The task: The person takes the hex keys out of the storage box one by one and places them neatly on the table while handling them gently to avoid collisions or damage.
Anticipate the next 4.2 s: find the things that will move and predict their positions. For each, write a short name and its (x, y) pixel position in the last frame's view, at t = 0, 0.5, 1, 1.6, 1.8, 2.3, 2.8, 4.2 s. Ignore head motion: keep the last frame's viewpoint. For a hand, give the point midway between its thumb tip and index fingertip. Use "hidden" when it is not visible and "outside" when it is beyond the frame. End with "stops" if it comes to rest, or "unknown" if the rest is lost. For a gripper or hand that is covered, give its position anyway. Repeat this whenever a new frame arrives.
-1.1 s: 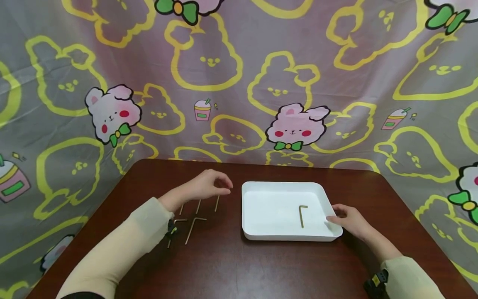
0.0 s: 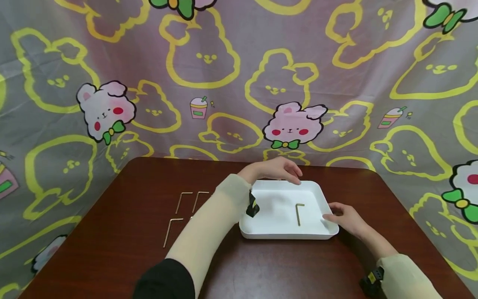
left hand: (300, 181) (299, 196) (300, 202) (302, 207) (303, 208) (297, 208) stops

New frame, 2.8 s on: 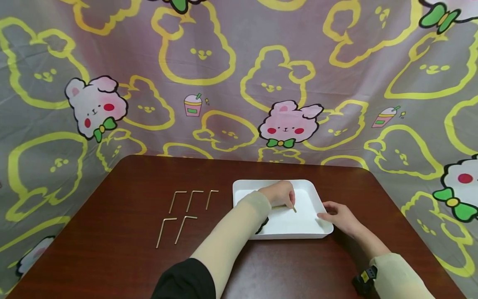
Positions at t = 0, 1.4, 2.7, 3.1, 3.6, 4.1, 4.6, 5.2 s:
gold L-shaped hex key: (284, 207) (284, 209) (270, 197) (258, 201) (232, 204) (211, 210) (204, 220) hidden
left hand: (291, 207) (292, 206) (280, 194) (268, 196) (240, 197) (218, 201) (208, 211) unknown

